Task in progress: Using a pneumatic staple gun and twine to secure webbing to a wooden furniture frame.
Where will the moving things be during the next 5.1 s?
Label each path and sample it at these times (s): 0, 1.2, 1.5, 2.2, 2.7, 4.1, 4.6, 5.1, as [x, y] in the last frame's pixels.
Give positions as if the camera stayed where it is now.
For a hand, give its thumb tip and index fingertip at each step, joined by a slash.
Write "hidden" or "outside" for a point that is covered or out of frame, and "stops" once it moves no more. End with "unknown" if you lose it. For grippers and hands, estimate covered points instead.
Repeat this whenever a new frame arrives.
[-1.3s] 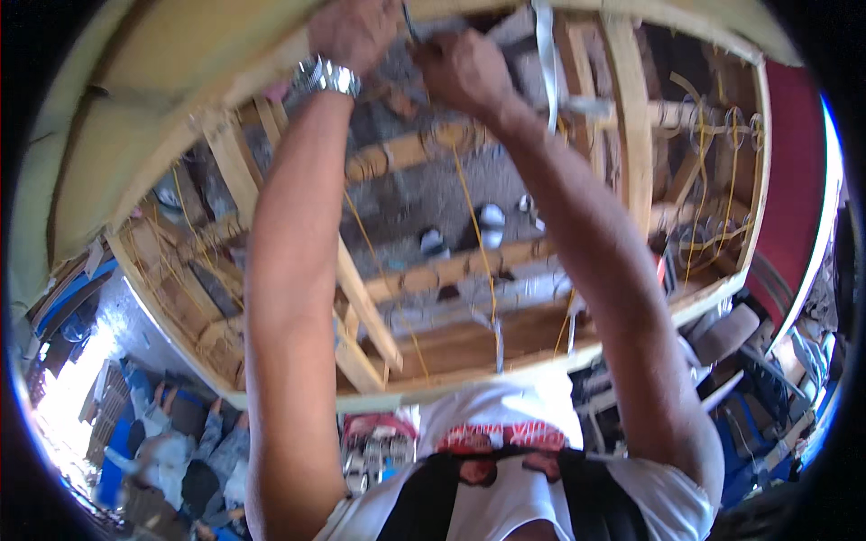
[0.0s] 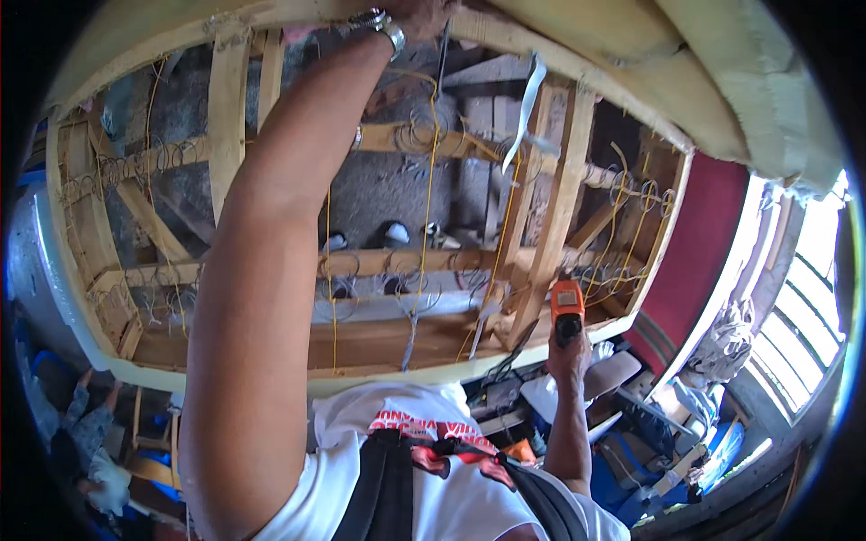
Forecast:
orange pneumatic staple gun: [567, 308] [482, 35] [464, 38] [490, 44] [599, 72] [645, 408] [543, 480] [544, 456]
dark grey webbing strip: [442, 57] [441, 49] [437, 64] [445, 60] [439, 61] [451, 85] stops
left hand: [449, 10]/[431, 1] [433, 3]/outside [439, 8]/outside [442, 12]/outside [449, 21]/[456, 17] [433, 400]/[440, 378] [436, 382]/[450, 358] [520, 290]/[513, 284]
right hand: [555, 335]/[570, 325] [472, 24]/[482, 61] [441, 35]/[471, 73] [476, 37]/[491, 77] [578, 60]/[564, 93] [602, 378]/[604, 345] [540, 496]/[531, 491] [540, 466]/[532, 463]

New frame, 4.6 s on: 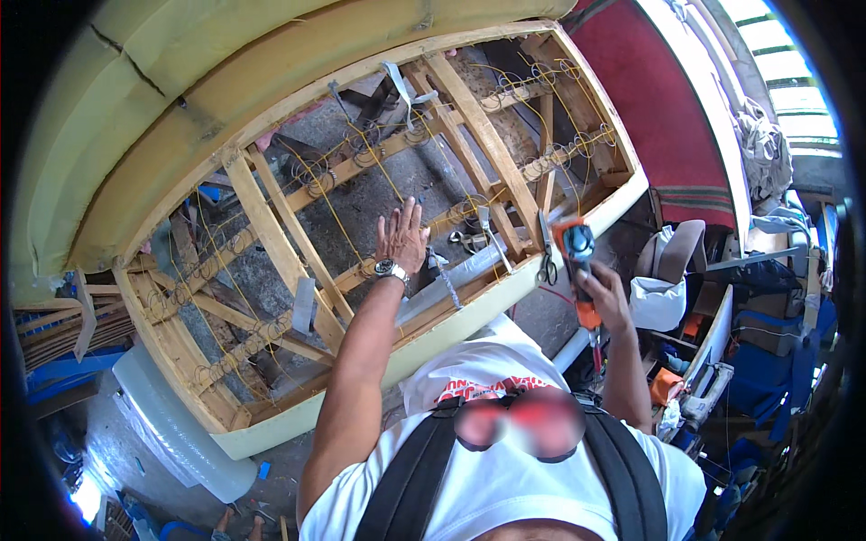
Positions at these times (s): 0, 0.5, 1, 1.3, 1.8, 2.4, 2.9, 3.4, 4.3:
orange pneumatic staple gun: [578, 264] [601, 278] [601, 225] [565, 185] [544, 187] [550, 191] [551, 193] [547, 213] [518, 401]
left hand: [424, 232]/[416, 206] [452, 159]/[447, 161] [382, 208]/[374, 212] [413, 406]/[410, 409] [437, 376]/[435, 382] [429, 301]/[413, 304] [413, 322]/[410, 324] [440, 417]/[437, 418] [412, 489]/[412, 487]
right hand: [581, 274]/[578, 283] [601, 287]/[596, 293] [596, 250]/[594, 233] [549, 212]/[552, 192] [530, 214]/[534, 193] [536, 209]/[538, 189] [534, 211]/[536, 192] [534, 214]/[536, 197] [428, 440]/[420, 429]

